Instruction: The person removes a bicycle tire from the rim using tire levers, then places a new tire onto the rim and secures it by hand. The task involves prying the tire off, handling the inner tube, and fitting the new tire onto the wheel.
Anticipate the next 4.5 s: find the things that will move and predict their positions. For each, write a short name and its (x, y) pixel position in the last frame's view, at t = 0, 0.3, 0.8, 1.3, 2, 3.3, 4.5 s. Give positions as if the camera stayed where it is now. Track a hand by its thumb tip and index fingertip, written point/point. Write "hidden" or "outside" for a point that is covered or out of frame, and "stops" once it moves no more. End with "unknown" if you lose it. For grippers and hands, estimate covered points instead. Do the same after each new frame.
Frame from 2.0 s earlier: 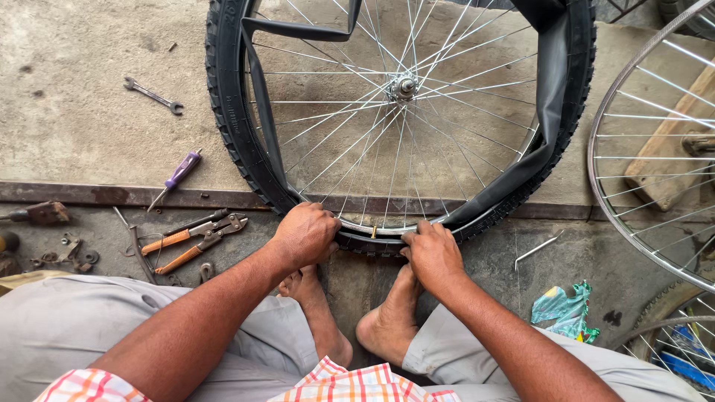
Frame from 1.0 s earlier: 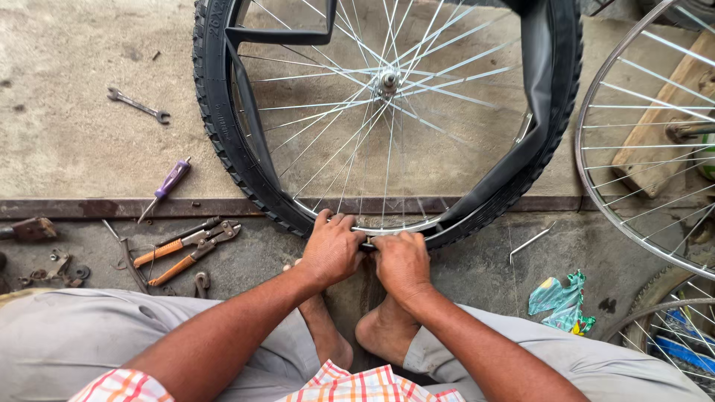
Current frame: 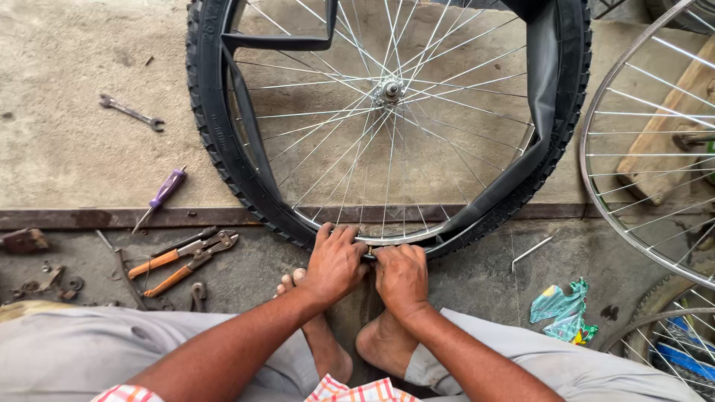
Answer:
spoked bicycle wheel with black knobby tire: (389, 90) (391, 94) (395, 97) (396, 94) (413, 117) (424, 98) (379, 102)
black rubber inner tube: (542, 95) (544, 99) (553, 103) (545, 101) (514, 88) stops
left hand: (363, 268)/(361, 253) (362, 260)/(362, 250) (361, 262)/(360, 250) (362, 262)/(357, 244) (353, 260)/(354, 234) (361, 249)/(368, 215) (350, 256)/(347, 227)
right hand: (379, 263)/(376, 254) (380, 263)/(376, 256) (377, 264)/(377, 251) (375, 258)/(381, 237) (559, 311)/(589, 277) (481, 372)/(486, 375) (359, 230)/(360, 224)

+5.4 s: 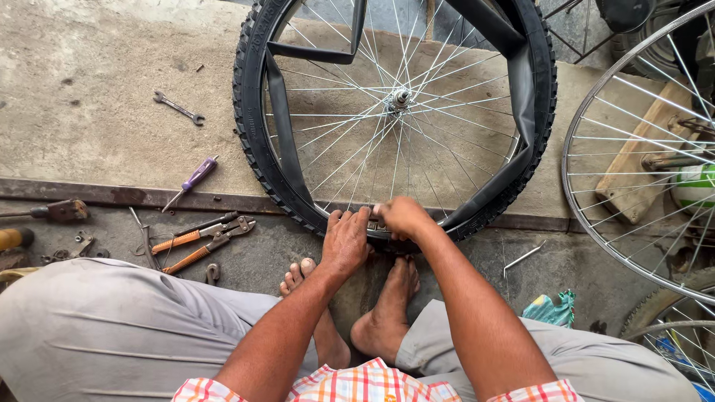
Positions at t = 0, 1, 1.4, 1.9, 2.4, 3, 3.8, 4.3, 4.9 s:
spoked bicycle wheel with black knobby tire: (399, 99) (401, 98) (401, 102) (402, 107) (380, 96) (389, 99) (392, 95) (396, 95) (391, 107)
black rubber inner tube: (522, 98) (522, 98) (522, 98) (522, 98) (311, 83) (199, 57) (213, 53) (210, 40) (242, 87)
left hand: (368, 245)/(366, 213) (369, 243)/(368, 211) (370, 237)/(370, 212) (374, 251)/(371, 216) (317, 132)/(336, 107) (218, 112)/(216, 92) (330, 224)/(337, 219) (369, 236)/(362, 227) (289, 126)/(291, 122)
right hand: (376, 209)/(383, 219) (396, 220)/(397, 199) (389, 230)/(389, 201) (395, 224)/(396, 210) (415, 221)/(412, 208) (406, 219)/(411, 211) (399, 248)/(408, 229) (401, 244)/(403, 222) (456, 206)/(459, 202)

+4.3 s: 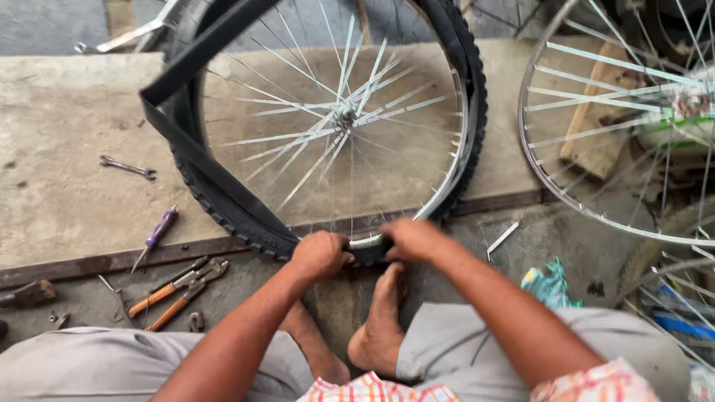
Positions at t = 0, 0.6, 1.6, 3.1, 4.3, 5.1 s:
spoked bicycle wheel with black knobby tire: (345, 116) (342, 130) (350, 121) (344, 130) (325, 118) (330, 123)
black rubber inner tube: (153, 103) (197, 139) (212, 156) (216, 160) (200, 113) (205, 108)
left hand: (353, 259)/(344, 251) (246, 175)/(247, 170) (306, 257)/(313, 232) (369, 259)/(357, 254) (364, 250)/(356, 244) (316, 254)/(313, 246)
right hand: (387, 259)/(384, 236) (432, 206)/(434, 201) (375, 272)/(378, 243) (401, 265)/(398, 245) (433, 166)/(452, 174) (454, 160)/(453, 168)

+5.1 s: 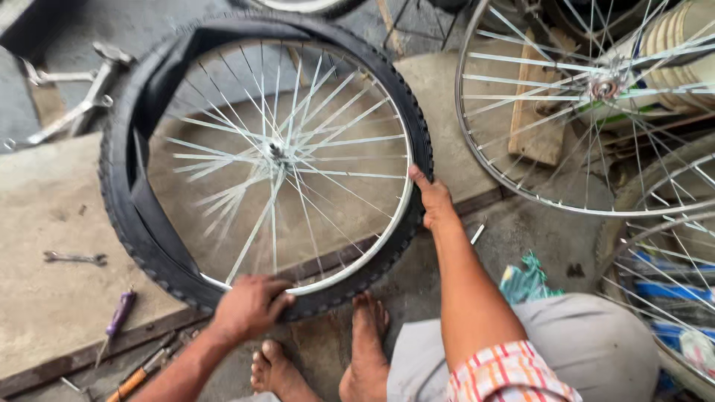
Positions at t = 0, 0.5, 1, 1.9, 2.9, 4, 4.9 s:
spoked bicycle wheel with black knobby tire: (278, 155) (278, 157) (275, 164) (272, 158) (266, 164) (277, 163) (290, 160)
black rubber inner tube: (140, 168) (134, 159) (135, 146) (141, 188) (142, 214) (179, 235) (171, 195)
left hand: (290, 295)/(286, 285) (267, 295)/(248, 293) (240, 281)/(221, 284) (327, 268)/(316, 253) (227, 322)/(218, 289) (300, 328)/(304, 289) (342, 291)/(332, 283)
right hand: (410, 168)/(413, 173) (402, 159)/(420, 166) (414, 153)/(417, 169) (405, 152)/(437, 131) (355, 277)/(350, 250) (374, 275)/(358, 262) (373, 280)/(368, 262)

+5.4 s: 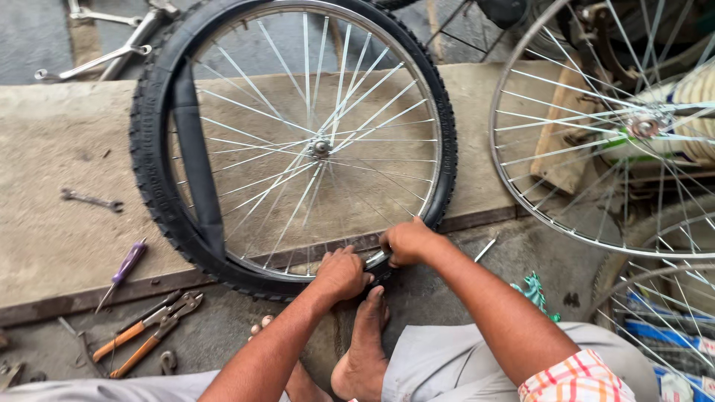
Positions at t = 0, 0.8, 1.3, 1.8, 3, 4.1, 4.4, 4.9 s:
black rubber inner tube: (195, 156) (191, 172) (201, 181) (249, 243) hidden hidden hidden (289, 271)
left hand: (369, 278)/(358, 266) (392, 264)/(391, 237) (398, 264)/(394, 237) (206, 285)/(207, 205) (224, 284)/(232, 277) (335, 288)/(321, 282) (359, 280)/(351, 276) (388, 265)/(376, 261)
right hand: (392, 265)/(389, 253) (428, 215)/(427, 203) (427, 213)/(438, 206) (327, 276)/(337, 239) (345, 300)/(324, 278) (375, 286)/(360, 266) (394, 271)/(386, 262) (397, 256)/(396, 243)

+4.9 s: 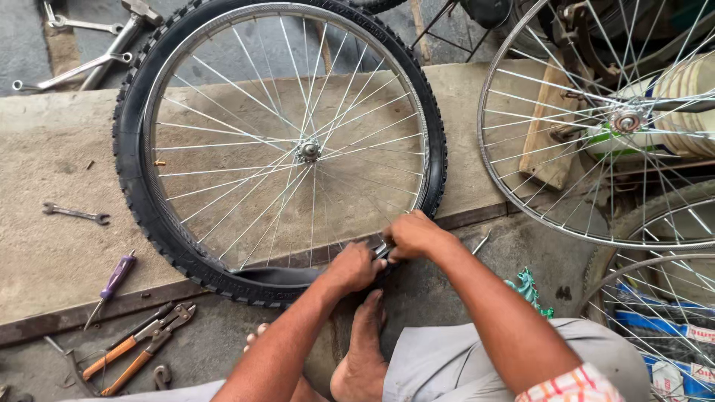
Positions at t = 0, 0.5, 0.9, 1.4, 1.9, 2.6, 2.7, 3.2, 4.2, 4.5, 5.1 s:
spoked bicycle wheel with black knobby tire: (308, 151) (295, 150) (288, 146) (291, 145) (304, 143) (311, 146) (312, 147) (310, 144) (307, 138) (310, 133) (306, 138)
black rubber inner tube: (285, 275) (285, 273) (276, 272) (272, 267) (306, 263) hidden hidden hidden hidden hidden hidden
bent metal tire lever: (480, 245) (480, 245) (480, 245) (480, 245) (480, 245) (480, 245) (480, 245) (480, 245) (359, 252) (351, 259) (381, 260)
left hand: (385, 264)/(372, 261) (396, 248)/(380, 236) (399, 248)/(381, 248) (382, 244)/(369, 230) (260, 297)/(263, 260) (292, 309)/(292, 276) (294, 309)/(295, 276) (331, 281)/(325, 269) (342, 262)/(341, 251) (339, 255)/(330, 247) (351, 251)/(351, 245)
right hand: (394, 255)/(392, 242) (413, 201)/(416, 200) (422, 203)/(412, 205) (409, 196)/(422, 198) (341, 299)/(338, 252) (332, 304)/(330, 265) (331, 303)/(329, 268) (349, 256)/(355, 239) (377, 239)/(375, 238) (400, 246)/(379, 255) (388, 265)/(391, 256)

